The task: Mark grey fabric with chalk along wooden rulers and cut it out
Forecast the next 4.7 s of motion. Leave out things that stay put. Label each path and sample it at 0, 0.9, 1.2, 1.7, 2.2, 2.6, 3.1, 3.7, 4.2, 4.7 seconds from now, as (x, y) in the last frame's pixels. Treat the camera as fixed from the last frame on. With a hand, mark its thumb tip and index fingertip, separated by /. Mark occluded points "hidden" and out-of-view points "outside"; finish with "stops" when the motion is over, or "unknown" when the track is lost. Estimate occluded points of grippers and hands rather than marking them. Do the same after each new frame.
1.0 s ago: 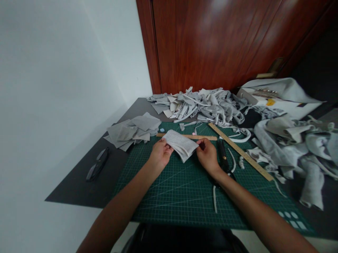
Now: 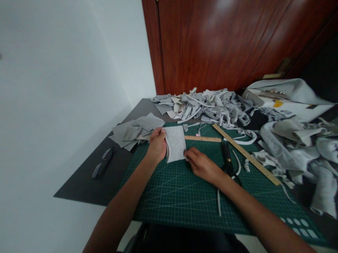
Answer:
folded grey fabric piece: (175, 143) (187, 151) (192, 152) (195, 151) (197, 150) (198, 156) (199, 151) (189, 152) (186, 152) (192, 159)
left hand: (167, 128)/(165, 130) (182, 143)/(184, 143) (186, 150)/(190, 149) (187, 153)/(195, 155) (190, 153)/(196, 156) (200, 160)/(199, 161) (194, 155)/(197, 156) (179, 138)/(180, 138) (180, 138)/(179, 139) (183, 139)/(181, 140)
right hand: (191, 162)/(184, 161) (198, 151)/(195, 148) (199, 151)/(194, 149) (202, 145)/(201, 147) (202, 145)/(201, 144) (201, 159)/(197, 151) (202, 157)/(192, 149) (209, 160)/(198, 131) (191, 152)/(192, 141) (201, 140)/(198, 146)

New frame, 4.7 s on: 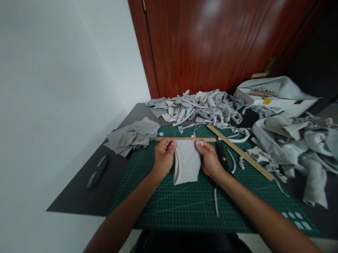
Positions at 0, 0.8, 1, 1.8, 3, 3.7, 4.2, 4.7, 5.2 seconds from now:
folded grey fabric piece: (187, 162) (194, 174) (194, 176) (201, 147) (204, 150) (198, 153) (197, 159) (198, 161) (197, 163)
left hand: (177, 142)/(175, 143) (188, 152)/(189, 153) (189, 153)/(189, 154) (183, 151)/(185, 143) (202, 162)/(198, 161) (191, 153)/(186, 148) (195, 162)/(195, 152) (194, 153)/(192, 154) (192, 158)/(191, 149)
right hand: (194, 142)/(192, 148) (188, 155)/(187, 154) (188, 154)/(192, 156) (217, 130)/(216, 133) (218, 136)/(218, 140) (213, 137)/(212, 137) (204, 135)/(206, 139) unknown

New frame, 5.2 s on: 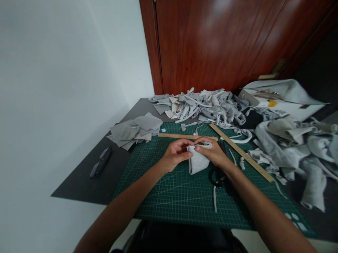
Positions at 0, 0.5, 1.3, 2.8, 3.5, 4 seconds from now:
folded grey fabric piece: (199, 160) (199, 163) (196, 157) (194, 156) (194, 155) (194, 152)
left hand: (195, 154)/(193, 146) (192, 148)/(190, 152) (194, 148)/(190, 149) (195, 150)/(192, 145) (188, 144)/(187, 144) (193, 147)/(189, 147)
right hand: (194, 149)/(194, 145) (192, 155)/(191, 151) (192, 151)/(195, 148) (190, 149)/(193, 152) (191, 148)/(193, 149) (193, 148)/(193, 148)

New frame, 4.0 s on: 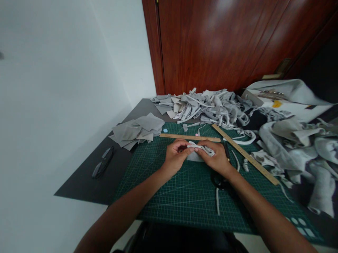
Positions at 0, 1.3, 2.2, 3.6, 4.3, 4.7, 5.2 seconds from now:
left hand: (195, 148)/(192, 147) (194, 148)/(192, 146) (187, 143)/(186, 144) (194, 148)/(192, 144) (195, 147)/(191, 143) (192, 145)/(191, 145) (193, 144)/(191, 146)

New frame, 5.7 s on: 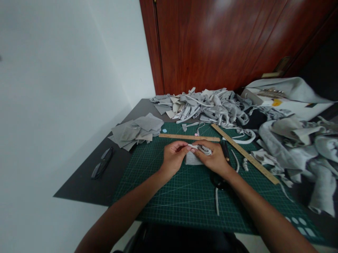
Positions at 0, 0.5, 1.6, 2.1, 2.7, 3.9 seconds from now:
folded grey fabric piece: (194, 155) (197, 160) (202, 148) (198, 156) (197, 158) (189, 150)
left hand: (192, 147)/(189, 147) (195, 149)/(191, 150) (198, 150)/(190, 159) (200, 154)/(195, 151) (198, 151)/(197, 156) (176, 135)/(180, 141)
right hand: (191, 150)/(191, 146) (190, 153)/(192, 150) (204, 137)/(207, 138) (194, 148)/(195, 148) (191, 149)/(193, 148) (203, 138)/(203, 139)

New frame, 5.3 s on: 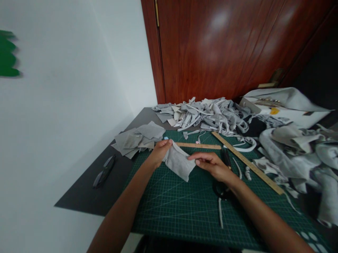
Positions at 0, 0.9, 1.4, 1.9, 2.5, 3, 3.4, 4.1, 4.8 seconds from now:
folded grey fabric piece: (180, 162) (181, 178) (180, 173) (185, 166) (192, 166) (195, 169) (194, 170) (197, 163) (197, 156)
left hand: (174, 140)/(174, 148) (191, 155)/(185, 162) (187, 150)/(182, 158) (187, 149)/(186, 156) (194, 153)/(193, 161) (198, 160)/(195, 165) (199, 166)/(196, 165) (200, 166)/(194, 167) (196, 154)/(194, 163)
right hand: (194, 162)/(187, 161) (188, 176)/(182, 178) (190, 175)/(184, 176) (193, 164)/(186, 164) (194, 157)/(191, 157) (195, 159)/(193, 159) (195, 154)/(197, 153) (201, 147)/(202, 154) (209, 145)/(209, 151)

